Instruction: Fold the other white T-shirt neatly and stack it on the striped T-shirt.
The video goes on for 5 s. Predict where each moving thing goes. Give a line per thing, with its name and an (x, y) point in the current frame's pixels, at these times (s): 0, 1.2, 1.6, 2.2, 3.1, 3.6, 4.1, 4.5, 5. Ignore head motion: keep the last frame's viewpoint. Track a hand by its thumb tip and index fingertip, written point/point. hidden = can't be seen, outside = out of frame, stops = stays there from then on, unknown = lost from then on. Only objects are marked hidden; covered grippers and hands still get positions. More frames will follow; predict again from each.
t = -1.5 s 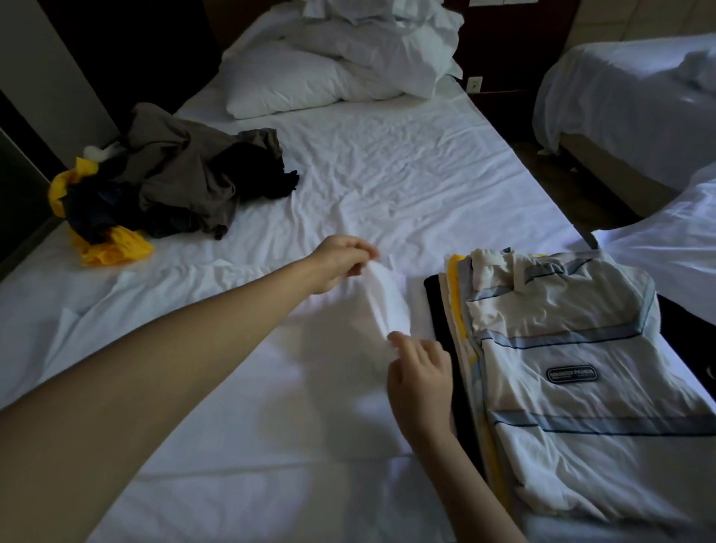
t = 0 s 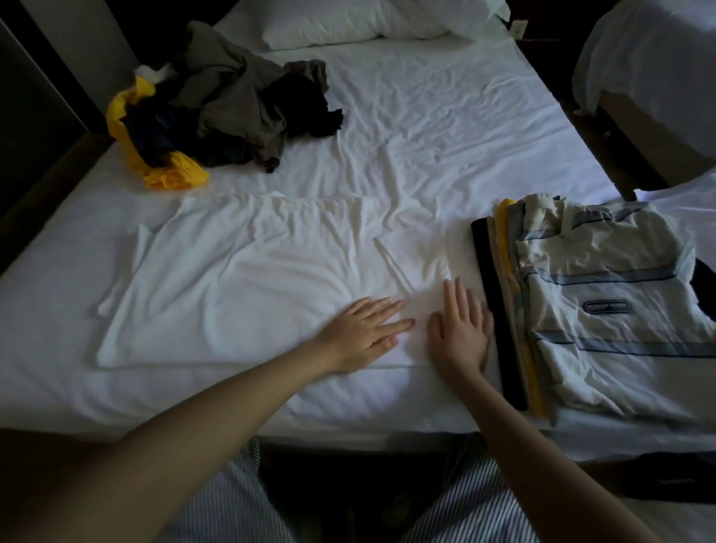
white T-shirt with black script logo: (274, 286) (286, 284) (282, 281) (267, 299) (277, 300) (270, 312) (296, 270) (288, 286) (290, 285)
left hand: (397, 331)/(405, 322) (154, 245)/(156, 258) (94, 257)/(109, 263) (116, 262)/(118, 248) (143, 334)/(146, 312) (157, 280)/(162, 270) (147, 313)/(152, 287) (107, 308)/(120, 306) (137, 269)/(145, 274)
right hand: (436, 312)/(449, 283) (138, 330)/(149, 294) (145, 283)/(146, 251) (137, 253)/(155, 251) (177, 234)/(188, 228) (162, 242)/(163, 223) (201, 250)/(210, 228) (142, 303)/(142, 288) (131, 320)/(150, 287)

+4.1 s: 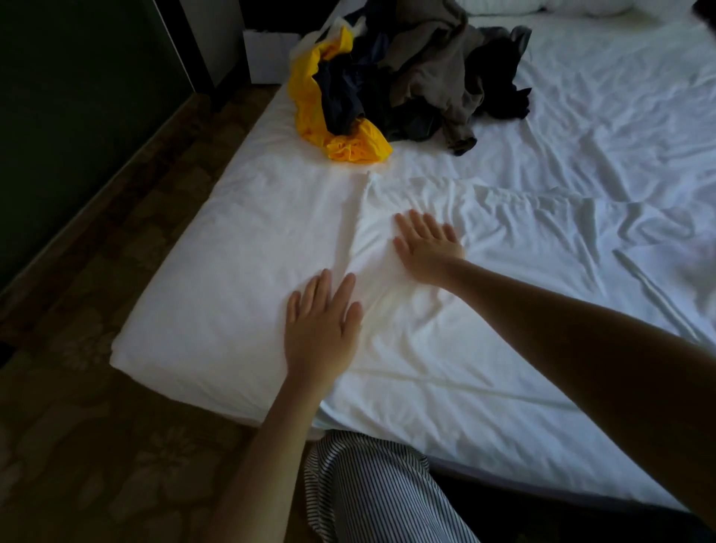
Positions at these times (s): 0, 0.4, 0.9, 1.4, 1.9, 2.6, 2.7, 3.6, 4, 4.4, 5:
white T-shirt with black script logo: (537, 280) (529, 298) (531, 298) (540, 298) (582, 297) (607, 316) (611, 318) (630, 319) (628, 311) (651, 313) (659, 328)
left hand: (357, 305)/(347, 273) (306, 291)/(317, 290) (334, 250)/(343, 257) (368, 221)/(368, 224) (429, 186)/(440, 175) (660, 235)/(669, 224) (676, 234)/(674, 220) (641, 272)/(646, 255) (566, 335)/(546, 303) (594, 422)/(556, 347) (531, 398)/(549, 379)
right hand: (397, 237)/(400, 212) (355, 293)/(346, 274) (335, 309)/(348, 273) (387, 310)/(359, 295) (479, 291)/(466, 260) (715, 359)/(699, 313) outside/(712, 314) outside (663, 355)/(638, 318) outside/(712, 374) outside

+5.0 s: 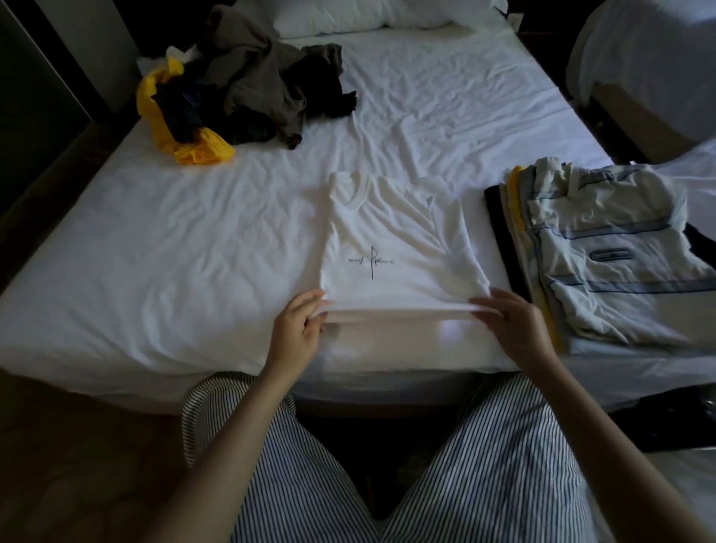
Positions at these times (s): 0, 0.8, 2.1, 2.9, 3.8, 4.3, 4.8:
white T-shirt with black script logo: (397, 249) (400, 282) (399, 285) (399, 276) (404, 283) (456, 261) (640, 207)
left hand: (314, 313)/(328, 297) (381, 265)/(375, 243) (399, 219)/(407, 198) (383, 335)/(397, 314) (346, 263)/(354, 250) (389, 226)/(402, 189) (551, 158)/(575, 116)
right hand: (474, 313)/(473, 301) (414, 281)/(396, 252) (417, 244)/(414, 230) (410, 344)/(407, 316) (442, 260)/(436, 267) (513, 214)/(500, 224) outside

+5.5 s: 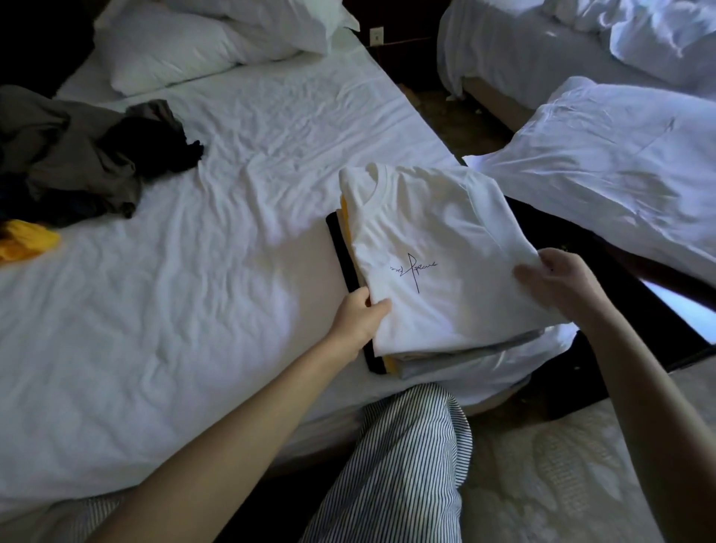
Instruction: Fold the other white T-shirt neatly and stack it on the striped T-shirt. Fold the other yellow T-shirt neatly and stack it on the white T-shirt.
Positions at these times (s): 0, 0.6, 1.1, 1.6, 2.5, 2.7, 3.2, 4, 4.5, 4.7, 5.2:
yellow T-shirt: (22, 241) (22, 241) (22, 241) (22, 241) (22, 241) (22, 241) (22, 241) (22, 241) (22, 241) (13, 248) (20, 275)
left hand: (390, 301)/(389, 301) (428, 235)/(418, 195) (432, 242)/(435, 213) (476, 213)/(482, 194) (400, 218)/(405, 196) (396, 215)/(404, 196) (331, 228)/(339, 207) (94, 293)/(84, 279) (66, 235)/(26, 242) (42, 248)/(40, 253) (66, 310)/(84, 317)
right hand: (515, 269)/(527, 279) (450, 226)/(458, 204) (442, 251)/(447, 231) (465, 266)/(497, 243) (361, 334)/(385, 289) (365, 336)/(384, 292) (340, 293)/(354, 268) (185, 294)/(183, 268) (169, 288)/(178, 269) (170, 286)/(179, 269) (171, 298)/(174, 279)

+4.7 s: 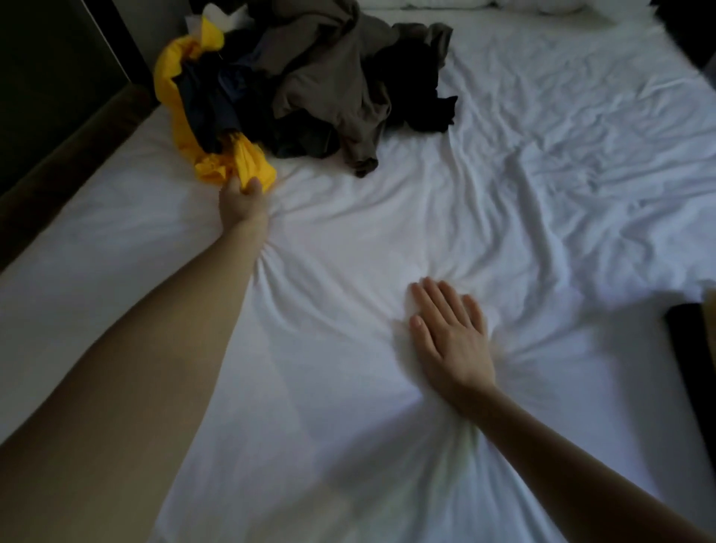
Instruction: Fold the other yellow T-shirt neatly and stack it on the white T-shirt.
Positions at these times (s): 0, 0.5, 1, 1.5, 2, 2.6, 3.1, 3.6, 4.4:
yellow T-shirt: (215, 160) (236, 218) (273, 291) (343, 318) hidden outside (487, 407) (518, 461) outside
left hand: (253, 179)/(244, 181) (294, 303)/(295, 307) (374, 440)/(367, 420) (337, 319)/(367, 325) unknown
right hand: (416, 316)/(415, 284) (414, 335)/(413, 300) (325, 390)/(342, 374) (494, 398)/(485, 442) unknown

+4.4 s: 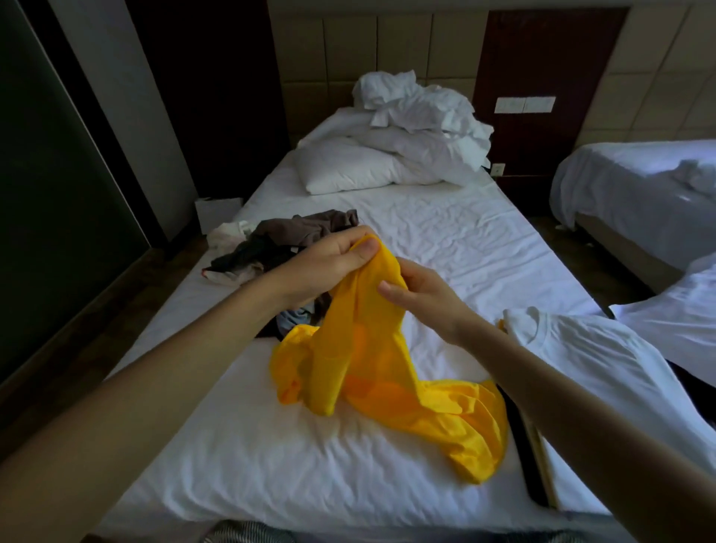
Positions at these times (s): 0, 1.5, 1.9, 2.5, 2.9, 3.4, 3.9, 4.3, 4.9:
yellow T-shirt: (375, 364) (406, 384) (423, 375) (424, 354) (421, 356) (418, 344) (408, 215) (408, 184) (393, 406)
left hand: (379, 239)/(381, 259) (363, 330)/(346, 329) (338, 316)/(349, 307) (372, 281)/(358, 297) (336, 279)/(324, 293) (325, 277)/(328, 281) (310, 68)/(300, 99) (284, 58)/(287, 77) (314, 479)/(327, 458)
right hand: (373, 285)/(364, 271) (445, 338)/(435, 340) (473, 337)/(465, 329) (503, 245)/(490, 266) (486, 305)/(499, 318) (495, 264)/(501, 284) (515, 45)/(504, 69) (532, 32)/(524, 57) (472, 509)/(472, 493)

